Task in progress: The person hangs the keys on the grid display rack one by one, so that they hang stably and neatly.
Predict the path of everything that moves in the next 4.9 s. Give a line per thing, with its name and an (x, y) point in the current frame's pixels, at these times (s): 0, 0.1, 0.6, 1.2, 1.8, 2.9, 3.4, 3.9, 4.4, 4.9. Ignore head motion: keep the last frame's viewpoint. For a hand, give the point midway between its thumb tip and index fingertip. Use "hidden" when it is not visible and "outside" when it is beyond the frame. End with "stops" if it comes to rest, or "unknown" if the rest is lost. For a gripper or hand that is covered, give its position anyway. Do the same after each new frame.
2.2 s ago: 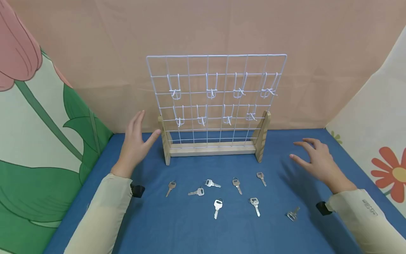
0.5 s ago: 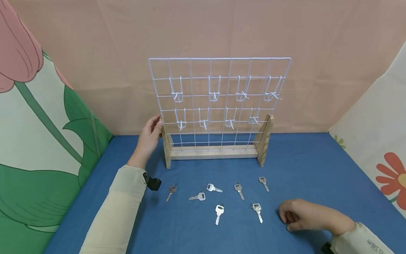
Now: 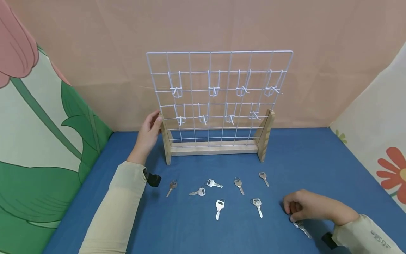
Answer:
large silver key with ring: (301, 228) (301, 228) (298, 226) (275, 155) (282, 107) (270, 99) stops
right hand: (285, 218) (287, 218) (288, 215) (277, 147) (284, 99) (272, 105) (261, 163) (259, 179) (258, 178) (257, 164)

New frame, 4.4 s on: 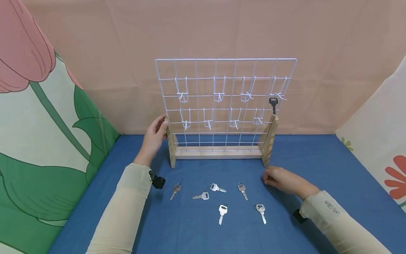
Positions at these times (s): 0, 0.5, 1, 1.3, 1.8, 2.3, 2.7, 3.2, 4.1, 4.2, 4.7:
small silver key with ring: hidden hidden (262, 142) (260, 133) (257, 126) stops
large silver key with ring: (261, 212) (261, 212) (261, 212) (261, 212) (261, 212) (261, 212) (261, 212) (262, 215) (262, 215) (263, 215) (248, 190)
right hand: (262, 182) (261, 169) (266, 137) (264, 128) (260, 122) (259, 122) (251, 162) (256, 209) (248, 207) (249, 208) (248, 190)

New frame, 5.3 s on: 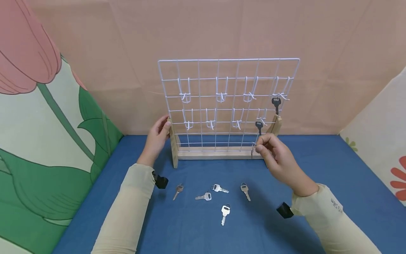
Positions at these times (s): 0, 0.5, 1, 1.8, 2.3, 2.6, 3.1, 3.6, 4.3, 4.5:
large silver key with ring: (252, 151) (254, 117) (252, 107) (247, 103) stops
small silver key with ring: (245, 191) (245, 191) (245, 191) (245, 191) (245, 191) (245, 191) (245, 191) (245, 191) (241, 181) (238, 169)
right hand: (254, 148) (256, 114) (253, 101) (247, 101) (241, 142) (239, 168) (241, 183) (241, 185) (239, 174) (238, 164)

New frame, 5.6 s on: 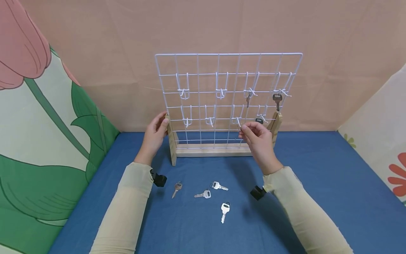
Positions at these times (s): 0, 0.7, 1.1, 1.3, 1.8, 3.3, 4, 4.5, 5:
small silver key with ring: (240, 136) (235, 127) stops
large silver key with ring: (225, 211) (225, 211) (225, 211) (225, 211) (225, 211) (224, 212) (222, 202) (222, 175) (226, 140)
right hand: (239, 126) (236, 122) (234, 130) (230, 147) (227, 187) (226, 205) (220, 193) (222, 167) (228, 134)

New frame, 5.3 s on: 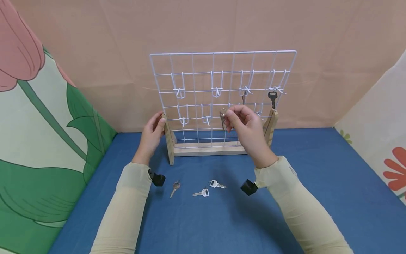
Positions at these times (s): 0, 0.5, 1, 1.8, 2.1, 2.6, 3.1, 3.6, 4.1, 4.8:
large silver key with ring: (223, 120) (217, 109) (214, 103) (217, 98) stops
small silver key with ring: (217, 184) (217, 184) (217, 184) (217, 184) (217, 184) (217, 184) (216, 185) (215, 185) (217, 185) (212, 176)
right hand: (223, 114) (218, 99) (217, 95) (215, 104) (215, 127) (206, 167) (206, 182) (205, 183) (207, 184) (208, 170)

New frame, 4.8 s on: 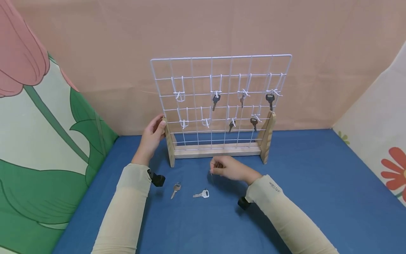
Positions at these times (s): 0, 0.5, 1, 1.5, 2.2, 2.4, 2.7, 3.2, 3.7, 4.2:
small silver key with ring: (212, 177) (212, 150) (206, 140) (205, 132) (206, 129) stops
right hand: (208, 171) (210, 144) (207, 133) (206, 128) (205, 126) (205, 129) (205, 140) (202, 174) (203, 188) (203, 186)

